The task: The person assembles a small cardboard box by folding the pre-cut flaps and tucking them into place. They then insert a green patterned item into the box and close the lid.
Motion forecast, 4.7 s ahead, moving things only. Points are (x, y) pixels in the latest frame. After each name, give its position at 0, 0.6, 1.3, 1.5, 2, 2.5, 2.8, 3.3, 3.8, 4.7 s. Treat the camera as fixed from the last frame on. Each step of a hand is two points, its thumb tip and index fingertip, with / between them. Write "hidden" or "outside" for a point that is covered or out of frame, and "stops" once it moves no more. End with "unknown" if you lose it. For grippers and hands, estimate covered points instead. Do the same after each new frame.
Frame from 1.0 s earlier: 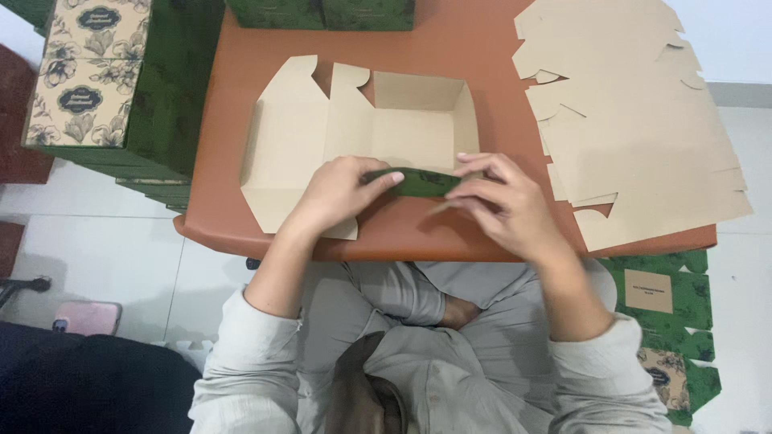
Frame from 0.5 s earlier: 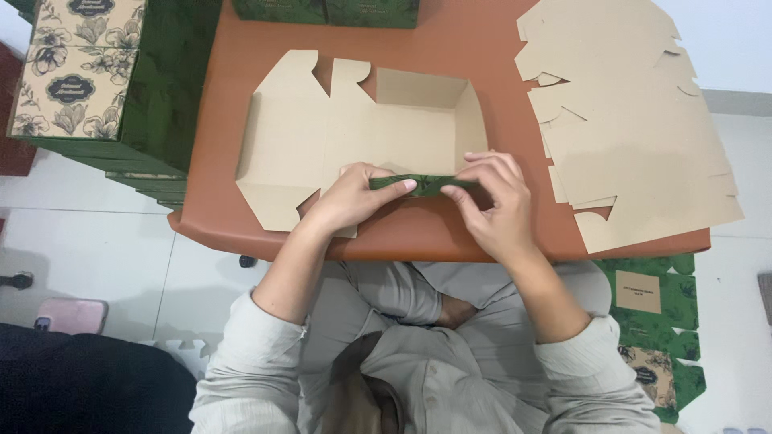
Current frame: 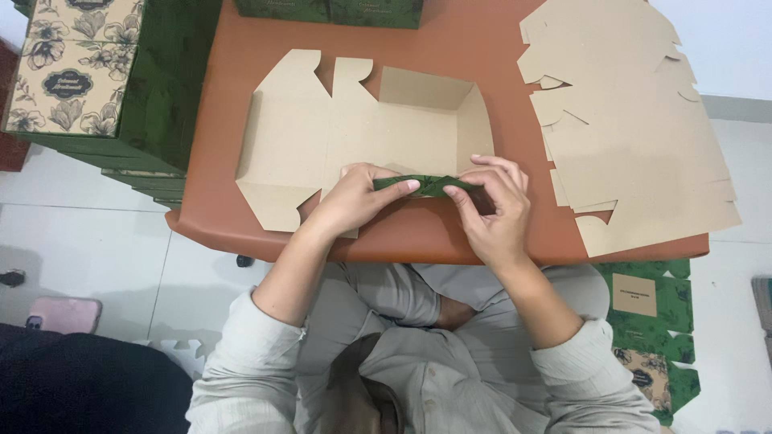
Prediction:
partly folded green and brown cardboard box: (373, 137) (374, 137) (374, 138) (375, 141) (369, 143) (374, 145) (375, 146) (379, 145) (381, 149) (380, 153)
left hand: (414, 189)/(412, 195) (414, 178)/(423, 187) (423, 177)/(431, 184) (420, 177)/(429, 179) (419, 181)/(428, 184) (418, 180)/(427, 184) (417, 185)/(426, 190) (436, 187)/(450, 189) (433, 192)/(446, 195) (422, 192)/(434, 195)
right hand: (445, 183)/(457, 186) (451, 184)/(460, 184) (450, 179)/(460, 176) (466, 179)/(476, 161) (475, 182)/(479, 162) (478, 185)/(482, 172) (476, 188)/(478, 176) (467, 191)/(469, 189) stops

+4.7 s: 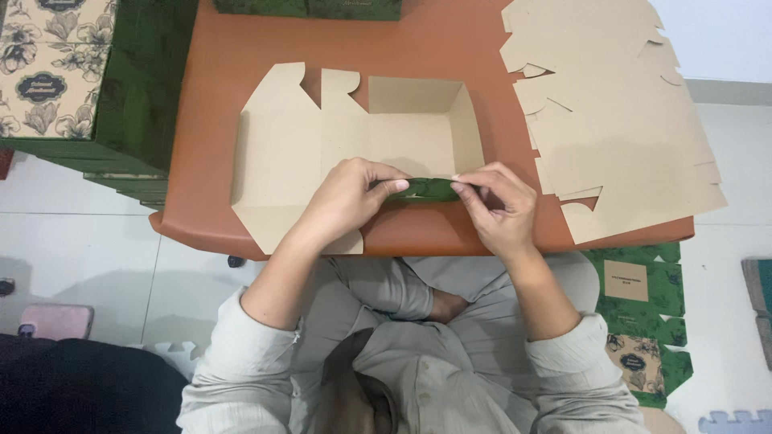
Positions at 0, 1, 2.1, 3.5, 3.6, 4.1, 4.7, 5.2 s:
partly folded green and brown cardboard box: (363, 146) (368, 144) (358, 129) (377, 133) (379, 132) (381, 124) (410, 98) (425, 96)
left hand: (406, 184)/(419, 187) (359, 203)/(356, 172) (298, 171)/(272, 135) (307, 136)/(288, 127) (307, 135)/(289, 126) (463, 245)/(431, 187) (381, 176)/(379, 176) (381, 173)/(376, 179)
right hand: (456, 181)/(456, 180) (450, 182)/(442, 169) (467, 83)/(445, 90) (427, 118)/(421, 93) (425, 116)/(422, 100) (439, 111)/(434, 106) (451, 160)/(442, 164) (447, 146)/(451, 142)

